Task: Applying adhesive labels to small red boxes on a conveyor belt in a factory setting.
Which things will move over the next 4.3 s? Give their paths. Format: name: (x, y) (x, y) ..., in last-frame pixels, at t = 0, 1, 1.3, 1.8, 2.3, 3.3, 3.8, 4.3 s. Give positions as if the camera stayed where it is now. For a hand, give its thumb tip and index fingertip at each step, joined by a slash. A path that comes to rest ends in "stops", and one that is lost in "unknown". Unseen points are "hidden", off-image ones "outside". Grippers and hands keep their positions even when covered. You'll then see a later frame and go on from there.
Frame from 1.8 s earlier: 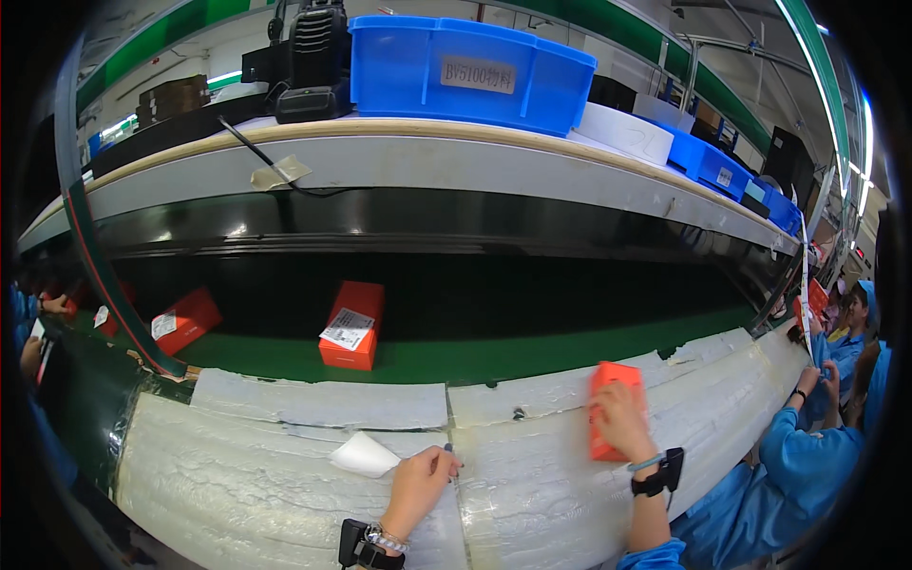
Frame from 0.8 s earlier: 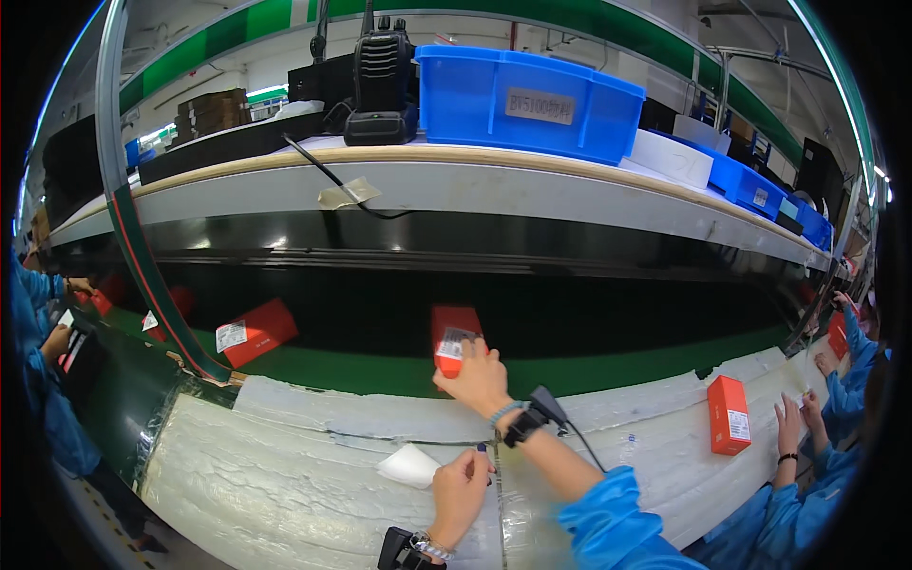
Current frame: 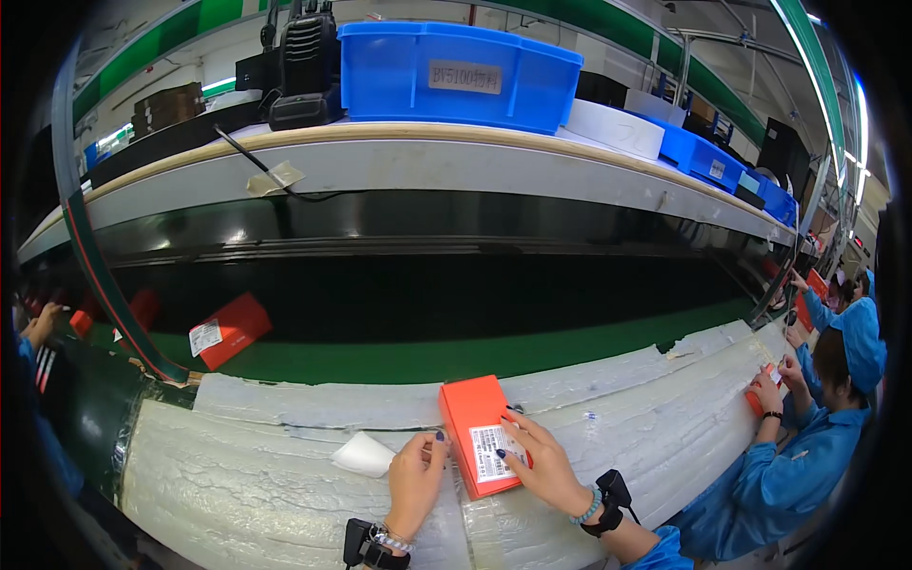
small red box: (480, 435) (484, 433) (484, 433) (484, 433) (484, 433) (480, 430) (761, 398) (761, 398)
small red box: (231, 331) (231, 331) (231, 331) (231, 331) (231, 331) (231, 331) (231, 331) (390, 323)
white barcode label: (494, 452) (454, 460) (484, 432) (502, 455) (493, 461) (647, 419) (692, 399) hidden
white barcode label: (205, 336) (205, 336) (205, 336) (205, 336) (205, 336) (205, 336) (205, 336) (377, 340)
left hand: (443, 440)/(442, 447) (443, 441)/(451, 438) (343, 419)/(351, 422) (370, 444)/(364, 443) (458, 468)/(451, 468) (439, 455)/(440, 461) (462, 457)/(464, 462) (436, 443)/(440, 447)
right hand: (502, 460)/(505, 419) (466, 454)/(441, 436) (504, 433)/(496, 414) (500, 439)/(485, 396) (495, 443)/(478, 407) (464, 461)/(451, 441) (576, 401)/(566, 384) (340, 362)/(332, 329)

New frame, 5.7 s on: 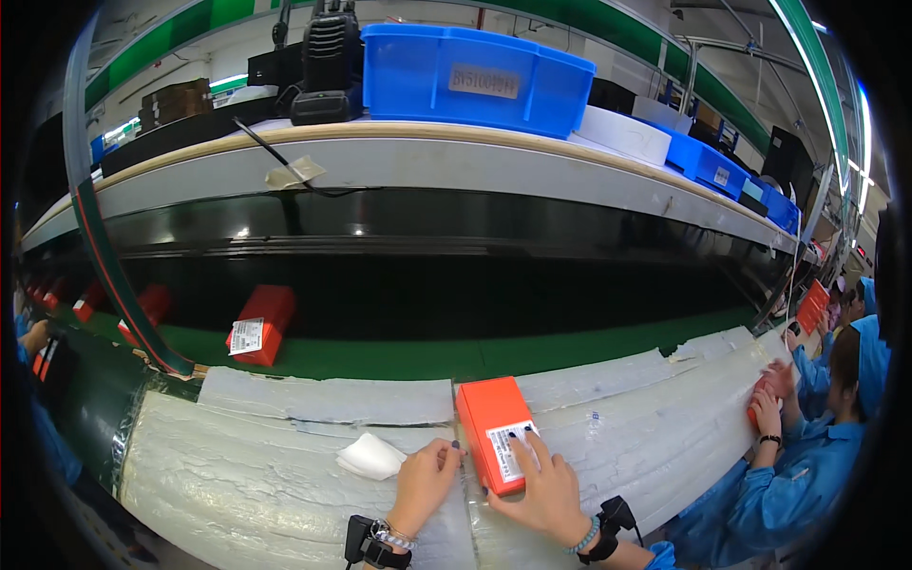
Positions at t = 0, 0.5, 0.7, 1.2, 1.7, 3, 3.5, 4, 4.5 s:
small red box: (497, 432) (501, 436) (501, 436) (501, 436) (501, 436) (501, 436) (502, 432) (662, 394) (751, 381)
small red box: (262, 323) (262, 323) (262, 323) (262, 323) (262, 323) (262, 323) (262, 323) (262, 323) (434, 317)
white barcode label: (513, 449) (524, 437) (519, 456) (473, 426) (530, 421) (519, 446) (617, 428) (670, 411) hidden
white barcode label: (247, 336) (247, 336) (247, 336) (247, 336) (247, 336) (247, 336) (247, 336) (247, 336) (426, 327)
left hand: (453, 449)/(454, 454) (464, 449)/(463, 450) (480, 457)/(479, 455) (409, 433)/(422, 430) (374, 451)/(366, 450) (491, 493)/(480, 493) (456, 459)/(452, 468) (455, 449)/(454, 458) (453, 449)/(449, 456)
right hand: (493, 491)/(515, 441) (542, 444)/(529, 423) (518, 454)/(496, 433) (504, 452)/(486, 436) (528, 433)/(516, 391) (511, 447)/(493, 419) (478, 452)/(470, 430) (599, 403)/(593, 390) (406, 356)/(433, 325)

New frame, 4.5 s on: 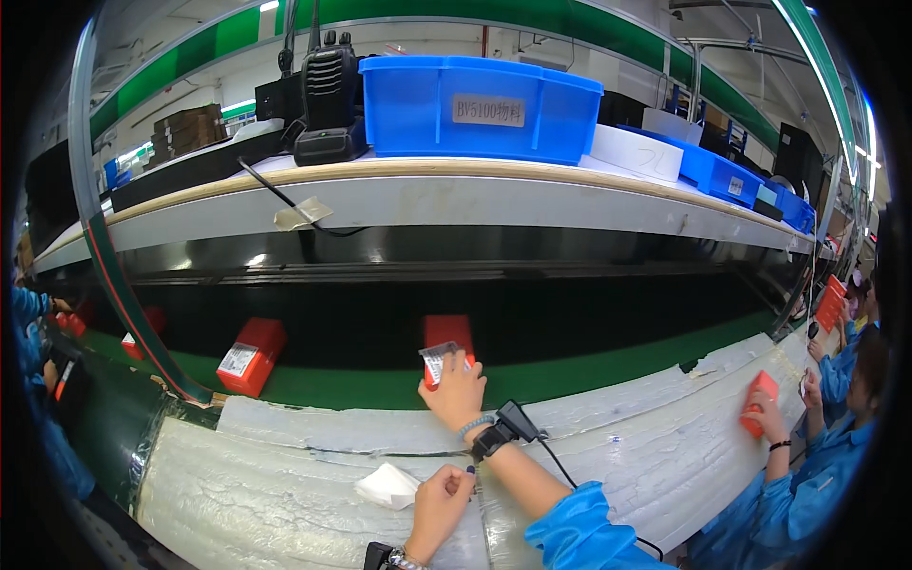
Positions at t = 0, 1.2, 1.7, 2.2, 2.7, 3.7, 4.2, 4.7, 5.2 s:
small red box: (449, 349) (511, 466) (511, 466) (511, 466) (511, 466) (511, 466) (511, 466) (509, 464) (752, 408)
white barcode label: (439, 362) (501, 503) (471, 493) (538, 458) (528, 487) (525, 492) (524, 494) (632, 461) (705, 423)
left hand: (470, 475)/(467, 482) (473, 479)/(484, 473) (455, 473)/(471, 460) (387, 463)/(383, 463) (393, 479)/(386, 483) (504, 523)/(495, 525) (505, 520)/(497, 528) (474, 485)/(474, 513) (474, 480)/(483, 497)
right hand: (423, 385)/(450, 353) (500, 493)/(477, 465) (480, 493)/(464, 466) (547, 456)/(538, 431) (524, 475)/(505, 447) (524, 477)/(503, 452) (523, 477)/(503, 455) (495, 490)/(480, 473) (587, 427)/(582, 405)

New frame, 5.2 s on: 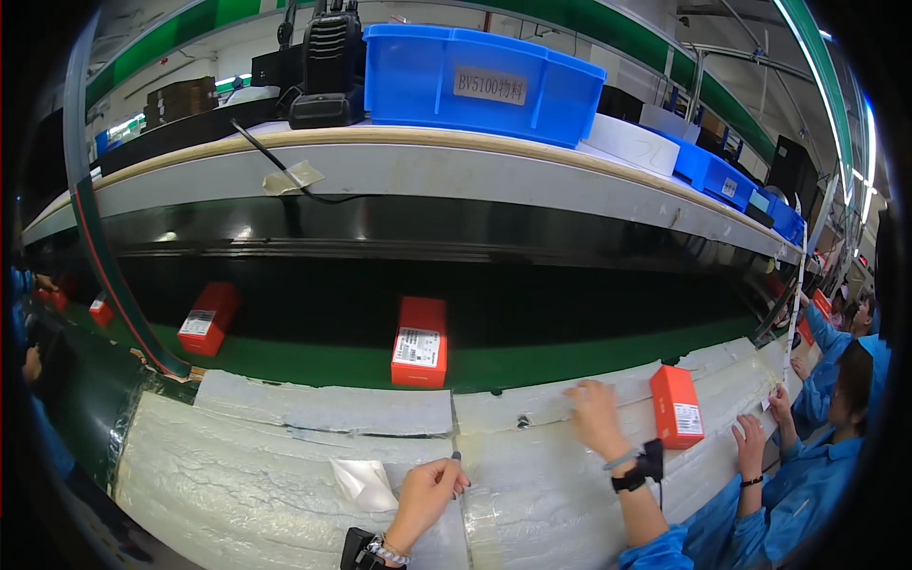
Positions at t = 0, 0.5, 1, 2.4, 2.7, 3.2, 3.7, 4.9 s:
small red box: (419, 342) (445, 333) (495, 448) (503, 452) (503, 452) (503, 452) (503, 452) (553, 448)
white barcode label: (418, 346) (439, 336) (502, 461) (469, 454) (528, 434) (523, 458) (518, 458) hidden
left hand: (455, 464)/(463, 482) (453, 460)/(462, 475) (463, 465)/(460, 467) (414, 454)/(426, 447) (372, 469)/(367, 470) (376, 463)/(370, 463) (482, 498)/(474, 498) (461, 458)/(457, 466)
right hand: (569, 415)/(565, 392) (423, 367)/(452, 334) (503, 502)/(522, 457) (505, 471)/(489, 462) (542, 452)/(532, 422) (515, 464)/(499, 432) (513, 463)/(496, 434) (530, 464)/(525, 451)

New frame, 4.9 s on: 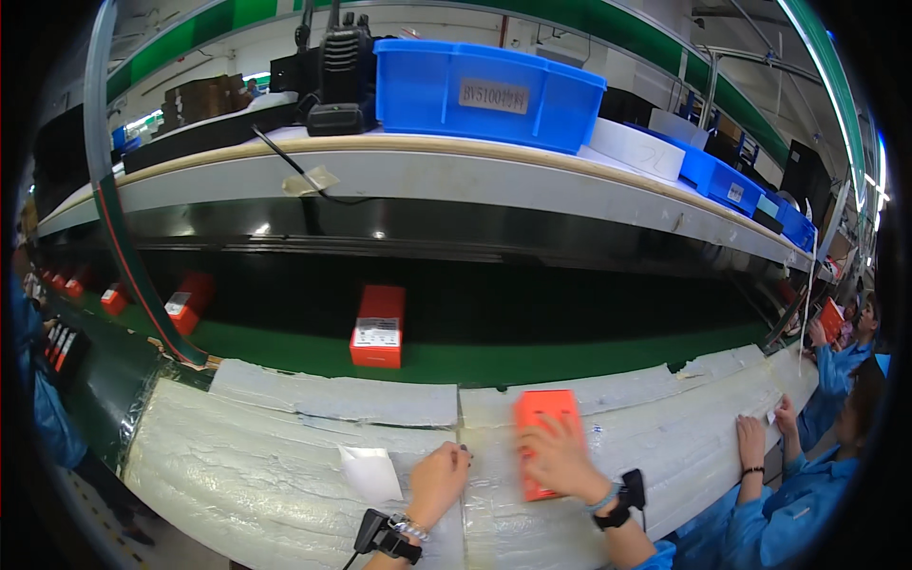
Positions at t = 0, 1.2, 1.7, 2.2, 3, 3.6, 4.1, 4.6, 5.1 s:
small red box: (551, 442) (766, 412) (766, 412) (766, 412) hidden hidden hidden hidden hidden
small red box: (378, 325) (446, 342) (507, 443) stops
white barcode label: (376, 332) (447, 336) (517, 445) (520, 410) (484, 437) (525, 462) (518, 468) (516, 469) (496, 475)
left hand: (466, 450)/(462, 458) (451, 426)/(443, 420) (475, 437)/(465, 426) (467, 432)/(465, 428) (467, 438)/(479, 439) (478, 470)/(471, 485) (494, 501)/(479, 503) (494, 502)/(478, 504) (487, 504)/(478, 503)
right hand: (532, 460)/(528, 447) (441, 377)/(469, 345) (514, 496)/(533, 454) (538, 430)/(534, 412) (503, 454)/(487, 432) (519, 457)/(507, 426) (510, 458)/(494, 431) (508, 459)/(494, 433) (500, 468)/(489, 449)

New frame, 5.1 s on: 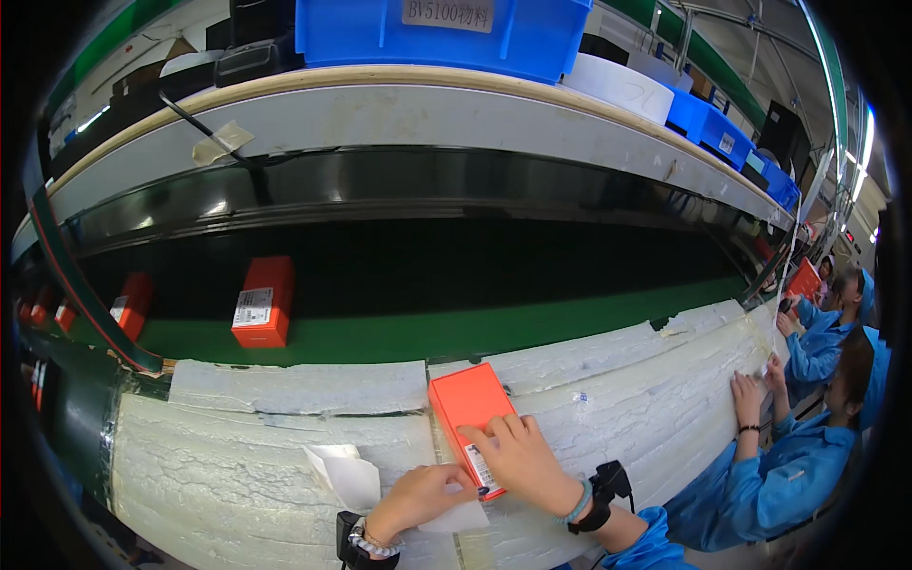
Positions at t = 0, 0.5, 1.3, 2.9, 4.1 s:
small red box: (480, 427) (529, 421) (770, 391) (770, 391) hidden
small red box: (264, 301) (264, 301) (264, 301) (392, 305) (467, 431)
white barcode label: (252, 306) (252, 306) (252, 306) (385, 312) (410, 480)
stack of white backing papers: (345, 476) (356, 477) (375, 442) (333, 435) (327, 443)
left hand: (475, 493)/(465, 491) (346, 474)/(353, 445) (368, 439)/(344, 397) (338, 407)/(331, 392) (398, 417)/(413, 412)
right hand: (485, 454)/(471, 434) (514, 441)/(504, 430) (446, 457)/(432, 422) (381, 345)/(406, 306) (446, 443)/(420, 418)

